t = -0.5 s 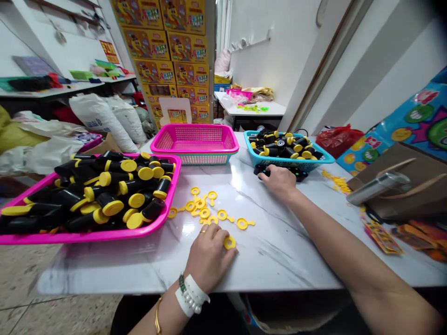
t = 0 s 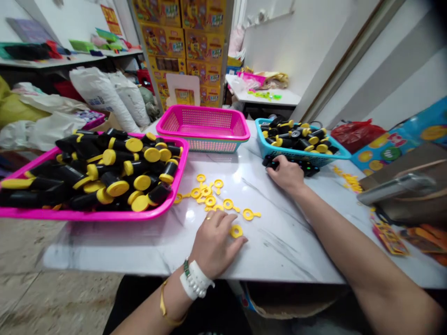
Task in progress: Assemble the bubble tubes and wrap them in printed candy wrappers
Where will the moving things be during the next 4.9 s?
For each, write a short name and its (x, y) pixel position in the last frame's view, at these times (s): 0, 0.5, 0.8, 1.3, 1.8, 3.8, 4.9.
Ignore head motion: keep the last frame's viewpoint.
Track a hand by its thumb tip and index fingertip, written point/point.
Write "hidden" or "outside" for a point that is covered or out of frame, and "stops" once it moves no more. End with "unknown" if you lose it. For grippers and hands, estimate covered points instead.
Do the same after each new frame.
left hand: (242, 238)/(238, 219) (270, 180)/(256, 156) (275, 171)/(263, 153) (277, 170)/(266, 153) (272, 165)/(262, 152) unknown
right hand: (268, 169)/(273, 162) (314, 153)/(312, 159) (315, 156)/(314, 161) (325, 163)/(327, 162) (318, 163)/(322, 161) outside unknown

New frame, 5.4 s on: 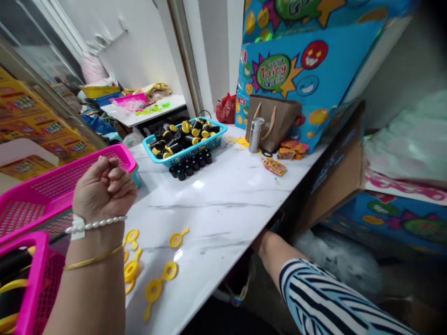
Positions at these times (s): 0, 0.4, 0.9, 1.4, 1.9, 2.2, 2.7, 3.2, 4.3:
open black tube with colored beads: hidden hidden (284, 242) (277, 240) (210, 195) (201, 196) (201, 199) (203, 199) (198, 192)
left hand: (109, 160)/(113, 164) (142, 159)/(149, 164) (195, 168)/(197, 177) (204, 172)/(204, 181) (201, 202)/(201, 189) (206, 204)/(206, 195) (208, 206)/(206, 199) (209, 205)/(207, 197) (206, 198)/(201, 184)

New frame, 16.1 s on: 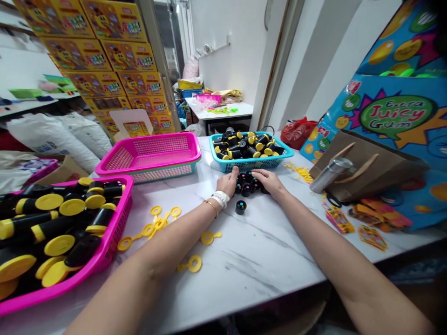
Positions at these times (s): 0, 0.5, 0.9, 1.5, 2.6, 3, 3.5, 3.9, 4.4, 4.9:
open black tube with colored beads: (240, 207) (240, 207) (240, 207) (240, 207) (240, 207) (240, 207) (228, 226) (215, 247) (194, 282) (195, 273)
bunch of open black tubes: (248, 183) (247, 190) (247, 197) (245, 205) (246, 221) stops
yellow ring cap with tab: (195, 263) (195, 263) (195, 263) hidden hidden (194, 268) (239, 289) (236, 298) (235, 313) (207, 252)
yellow ring cap with tab: (207, 237) (207, 237) (207, 237) (207, 237) (207, 237) (206, 253) (225, 279) (204, 315) stops
left hand: (237, 167)/(241, 177) (235, 171)/(242, 185) (234, 179)/(240, 191) (232, 185)/(241, 194) (203, 237)/(212, 230) (175, 295)/(190, 279) (231, 243)/(225, 228) (235, 239)/(231, 227) (192, 296)/(192, 277) (196, 284)/(194, 270)
right hand: (252, 173)/(250, 172) (249, 177)/(249, 177) (249, 184)/(248, 183) (248, 189)/(248, 187) (276, 265)/(272, 257) (195, 298)/(190, 270) (236, 294)/(229, 280) (237, 303)/(230, 300) (228, 322)/(230, 324) (200, 261)/(206, 262)

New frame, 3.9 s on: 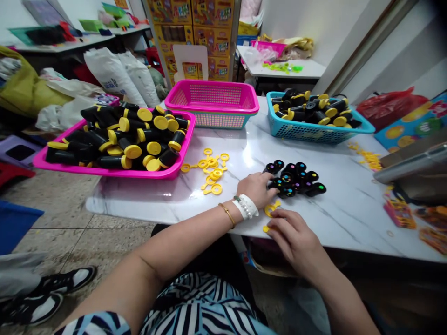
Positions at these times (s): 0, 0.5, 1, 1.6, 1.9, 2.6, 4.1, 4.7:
open black tube with colored beads: (257, 191) (238, 205) (238, 201) (238, 198) (238, 198) (238, 198) (238, 198) (238, 205)
yellow ring cap with tab: (270, 227) (271, 234) (251, 191) (257, 183) (250, 188) (285, 243) (323, 279) (246, 204)
left hand: (277, 189)/(273, 180) (237, 213)/(238, 201) (238, 207)/(238, 198) (235, 270)/(236, 252) (236, 246)/(237, 244) (239, 244)/(240, 246) (286, 227)/(276, 239) (240, 210)/(244, 200)
right hand: (272, 229)/(266, 226) (265, 236)/(266, 237) (246, 193)/(250, 196) (253, 182)/(258, 184) (246, 187)/(250, 190) (288, 237)/(294, 240) (327, 270)/(330, 270) (245, 198)/(251, 199)

